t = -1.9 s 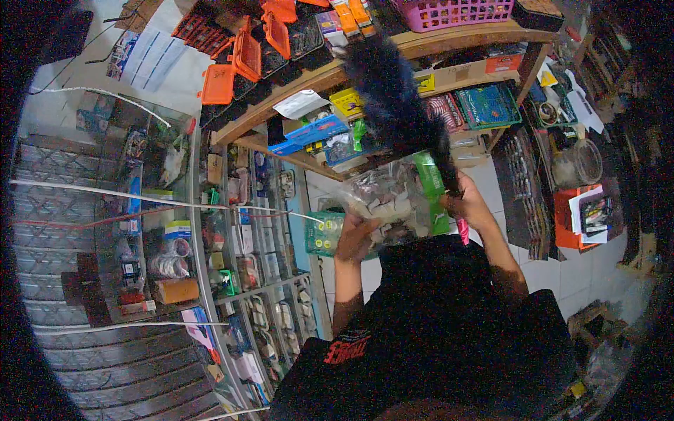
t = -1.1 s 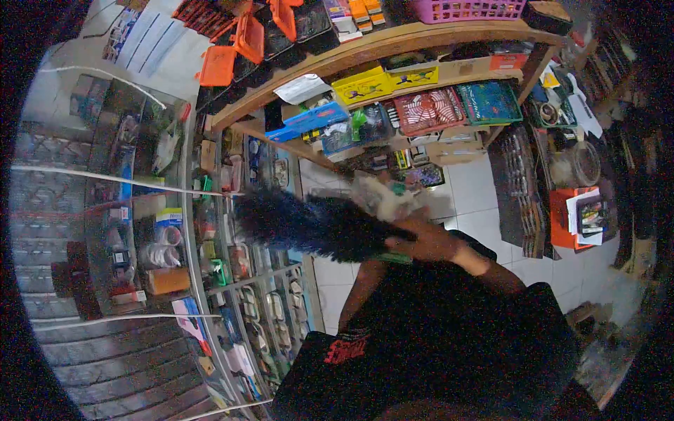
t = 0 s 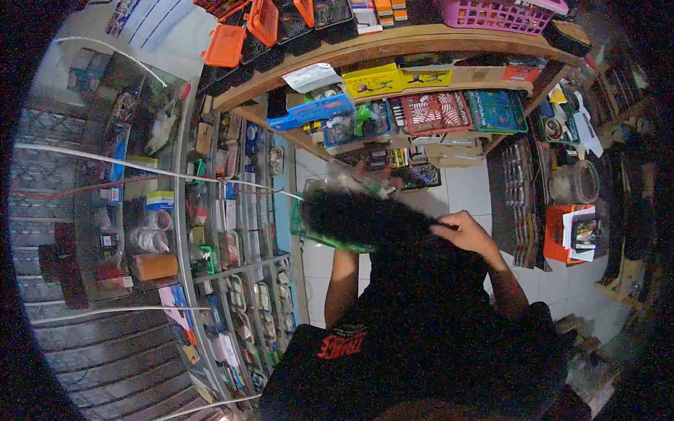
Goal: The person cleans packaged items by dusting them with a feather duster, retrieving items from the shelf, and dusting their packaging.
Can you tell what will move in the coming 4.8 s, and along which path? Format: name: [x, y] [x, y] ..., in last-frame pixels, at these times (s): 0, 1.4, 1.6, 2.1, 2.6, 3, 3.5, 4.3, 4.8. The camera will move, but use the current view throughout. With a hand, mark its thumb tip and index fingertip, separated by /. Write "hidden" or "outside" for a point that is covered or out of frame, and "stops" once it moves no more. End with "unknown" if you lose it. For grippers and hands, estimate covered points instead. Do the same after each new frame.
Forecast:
black feather duster with pink handle: [371, 221] [364, 224] [374, 190] [372, 235] [373, 221] [367, 245] [348, 226] [358, 223] [367, 194]
clear bag of cream fittings with green header: [350, 194] [329, 194] hidden hidden hidden hidden hidden hidden hidden
left hand: [323, 195]/[342, 176] [299, 192]/[320, 175] unknown
right hand: [434, 230]/[440, 230] [429, 234]/[449, 240] [430, 228]/[449, 239] [437, 235]/[455, 243] [439, 239]/[457, 248] [434, 242]/[451, 245] [411, 248]/[412, 243] [424, 235]/[426, 233] [425, 229]/[425, 226]

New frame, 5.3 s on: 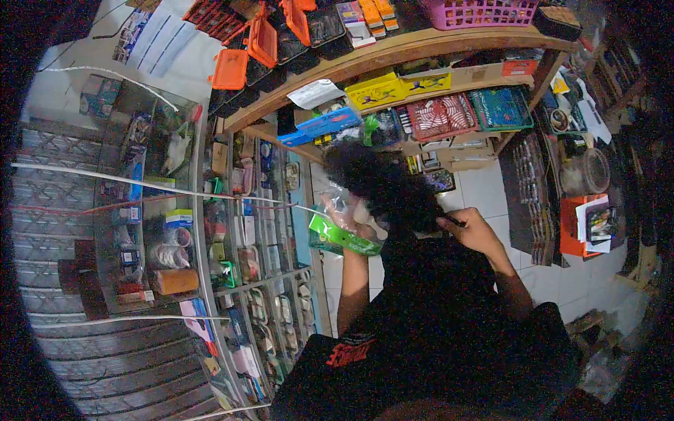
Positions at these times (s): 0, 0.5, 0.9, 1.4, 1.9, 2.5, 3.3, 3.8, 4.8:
black feather duster with pink handle: [386, 189] [380, 221] [391, 192] [419, 189] [436, 243] [406, 226] [385, 221] [368, 214] [368, 242]
right hand: [440, 224]/[445, 226] [444, 231]/[452, 232] [453, 228]/[456, 231] [485, 203]/[503, 213] [496, 219]/[514, 220] [473, 225]/[490, 231] [450, 232]/[462, 242] [431, 233]/[440, 241] [432, 246]/[439, 244]

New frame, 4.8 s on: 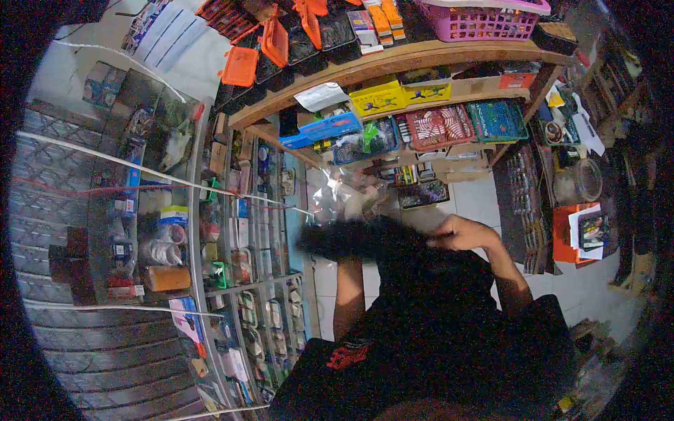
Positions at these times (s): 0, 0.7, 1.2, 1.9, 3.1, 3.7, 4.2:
black feather duster with pink handle: [369, 240] [391, 151] [390, 162] [420, 157] [384, 182] [383, 201] [392, 195]
clear bag of cream fittings with green header: hidden [427, 214] [426, 218] [365, 177] [350, 180] [344, 175] [329, 180]
right hand: [431, 245]/[437, 243] [428, 195]/[421, 195] [428, 198]/[421, 199] [462, 205]/[460, 217] [435, 229]/[431, 214] [444, 217]/[451, 224] [447, 225]/[459, 235]

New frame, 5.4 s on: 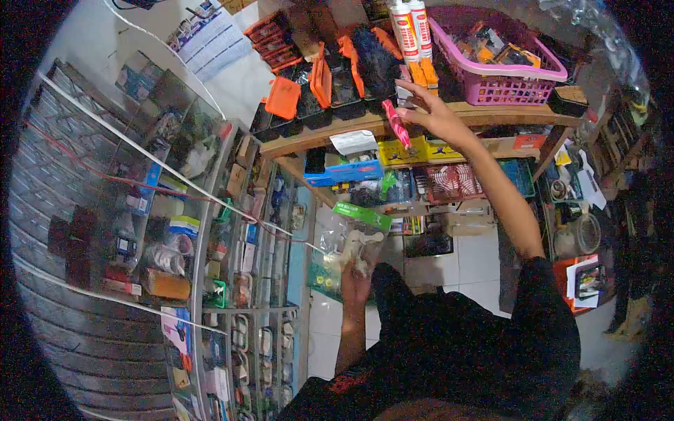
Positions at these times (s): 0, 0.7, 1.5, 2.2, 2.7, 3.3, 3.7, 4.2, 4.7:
clear bag of cream fittings with green header: [353, 237] [392, 231] [355, 153] [344, 156] [348, 157] stops
clear bag of white fittings with green header: [374, 191] [374, 191] [374, 191] [374, 191] [374, 191] [374, 191] [377, 195] [376, 192] [388, 194]
left hand: [361, 263]/[354, 249] [372, 241]/[372, 234] [349, 239]/[356, 232] [361, 238]/[368, 234] [362, 251]/[368, 249] [352, 273]/[352, 271] [346, 275]/[352, 274] [355, 269]/[355, 267] [363, 235]/[368, 229]
right hand: [401, 112]/[398, 85] [408, 227]/[402, 230] [362, 136]/[360, 135] [345, 158]/[354, 151] [346, 189]/[346, 174] [368, 179]/[375, 174] [376, 185]/[385, 177] [387, 183]/[385, 186] [400, 194]/[398, 196]

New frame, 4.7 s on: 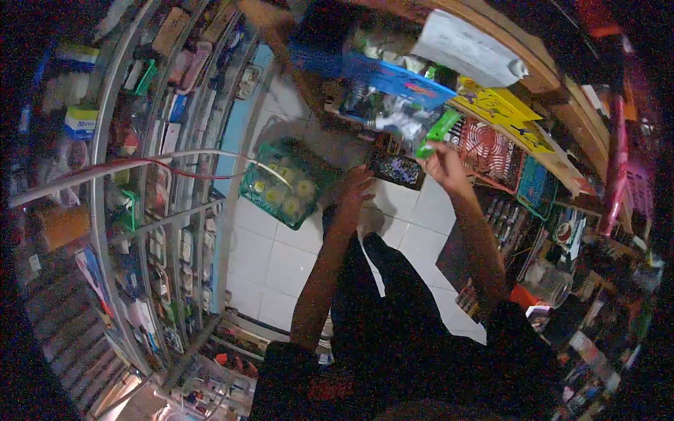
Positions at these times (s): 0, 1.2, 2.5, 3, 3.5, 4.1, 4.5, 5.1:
black feather duster with pink handle: [613, 116] [613, 116] [613, 116] [613, 116] [613, 116] hidden [492, 195] [414, 232]
clear bag of white fittings with green header: [409, 124] [425, 275] [380, 228] [381, 230] [388, 234] [356, 273] [293, 176] [320, 145]
left hand: [356, 181]/[363, 168] [406, 298]/[408, 275] [348, 264]/[345, 237] [334, 256]/[333, 220] [313, 239]/[344, 221] [236, 299]/[284, 248] [292, 262]/[282, 202] [292, 191]/[313, 179]
right hand: [432, 141]/[427, 140] [459, 296]/[457, 288] [417, 265]/[405, 258] [411, 253]/[403, 239] [636, 225]/[604, 201] [606, 276]/[591, 262] [471, 335]/[459, 343] [462, 336]/[462, 348]

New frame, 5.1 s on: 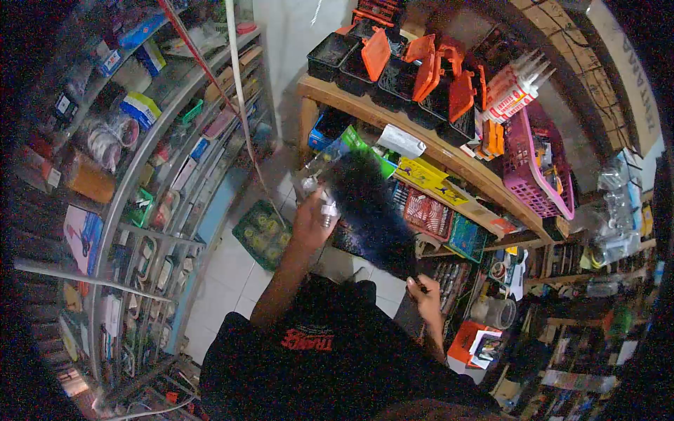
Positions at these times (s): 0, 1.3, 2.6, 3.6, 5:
black feather duster with pink handle: [374, 216] [480, 197] [343, 239] [363, 212] [363, 207]
clear bag of white fittings with green header: [335, 174] [362, 195] [333, 176] [333, 189] [335, 187]
left hand: [316, 194]/[327, 190] [355, 230]/[345, 186] [303, 206]/[311, 195] [335, 222]/[326, 196] [342, 220]/[328, 190]
right hand: [409, 279]/[413, 293] [424, 259]/[432, 254] [387, 288]/[390, 300] [387, 274]/[392, 291] [402, 267]/[403, 282]

